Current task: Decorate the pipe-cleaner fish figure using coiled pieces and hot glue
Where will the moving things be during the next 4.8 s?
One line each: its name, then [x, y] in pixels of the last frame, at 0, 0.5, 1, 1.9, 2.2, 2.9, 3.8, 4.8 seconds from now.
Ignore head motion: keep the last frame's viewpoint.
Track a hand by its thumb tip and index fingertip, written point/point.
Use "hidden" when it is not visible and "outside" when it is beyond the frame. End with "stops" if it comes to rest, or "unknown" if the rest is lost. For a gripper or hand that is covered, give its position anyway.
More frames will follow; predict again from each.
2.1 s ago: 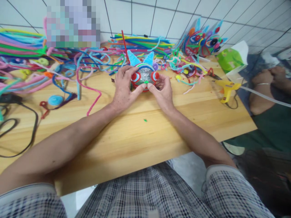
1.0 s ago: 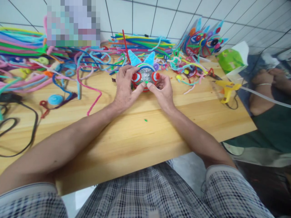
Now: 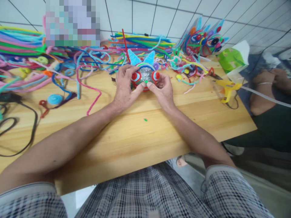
left hand: [145, 87]/[139, 69] [146, 85]/[139, 69] [145, 86]/[139, 69] [145, 86]/[139, 69] [144, 88]/[140, 69] [144, 88]/[139, 68] [146, 89]/[140, 70] [136, 80]/[128, 78]

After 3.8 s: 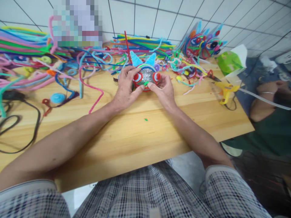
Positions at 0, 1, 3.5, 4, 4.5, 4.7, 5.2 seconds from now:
left hand: [147, 89]/[142, 71] [138, 81]/[130, 78] [151, 93]/[136, 68] [150, 93]/[136, 67] [149, 92]/[137, 68] [148, 91]/[138, 69] [148, 93]/[141, 70]
right hand: [147, 82]/[154, 76] [148, 82]/[154, 76] [222, 96]/[228, 96] [217, 96]/[223, 94] [220, 95]/[225, 93] [219, 98]/[222, 97] [153, 93]/[155, 82]

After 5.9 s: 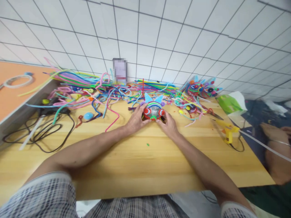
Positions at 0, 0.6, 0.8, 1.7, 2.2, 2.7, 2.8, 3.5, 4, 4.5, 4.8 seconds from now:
small orange coiled pipe-cleaner piece: [91, 99] [91, 99] [91, 99] [91, 99] [85, 94] [79, 88] [82, 88] [151, 127] [149, 131] stops
left hand: [150, 119]/[148, 103] [147, 110]/[145, 107] [150, 114]/[145, 120] [86, 96]/[85, 97] [89, 101]/[92, 100] [81, 90]/[79, 88] [84, 91]/[82, 88] [149, 129]/[148, 129] [146, 133]/[147, 132] [145, 133]/[145, 133] [143, 133]/[144, 135]
right hand: [156, 120]/[159, 110] [160, 119]/[162, 111] [161, 118]/[163, 112] [160, 118]/[162, 114] [160, 118]/[162, 114] [163, 116]/[165, 111] [165, 116]/[167, 111] [149, 129]/[148, 128] [146, 133]/[147, 128] [147, 134]/[147, 125] [147, 134]/[147, 129]

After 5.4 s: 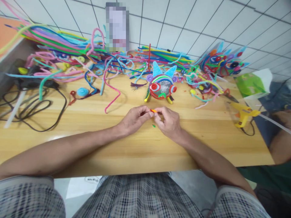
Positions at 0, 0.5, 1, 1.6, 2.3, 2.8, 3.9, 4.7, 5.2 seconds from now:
left hand: [154, 114]/[150, 118] [155, 112]/[151, 117] [153, 116]/[149, 117] [148, 119]/[147, 124] [150, 117]/[150, 122] [150, 113]/[150, 116] [155, 113]/[150, 114] [153, 116]/[151, 114] [150, 117]/[152, 116]
right hand: [156, 113]/[153, 113] [157, 114]/[152, 114] [156, 116]/[150, 113] [154, 116]/[151, 120] [155, 115]/[152, 116] [152, 114]/[152, 112] [156, 113]/[155, 113] [167, 112]/[168, 113] unknown

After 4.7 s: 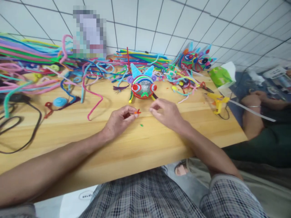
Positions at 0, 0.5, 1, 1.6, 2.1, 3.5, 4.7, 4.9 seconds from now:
yellow hot glue gun: [219, 101] [219, 101] [213, 101] [150, 122] [146, 119] [139, 120] [145, 120] [146, 119]

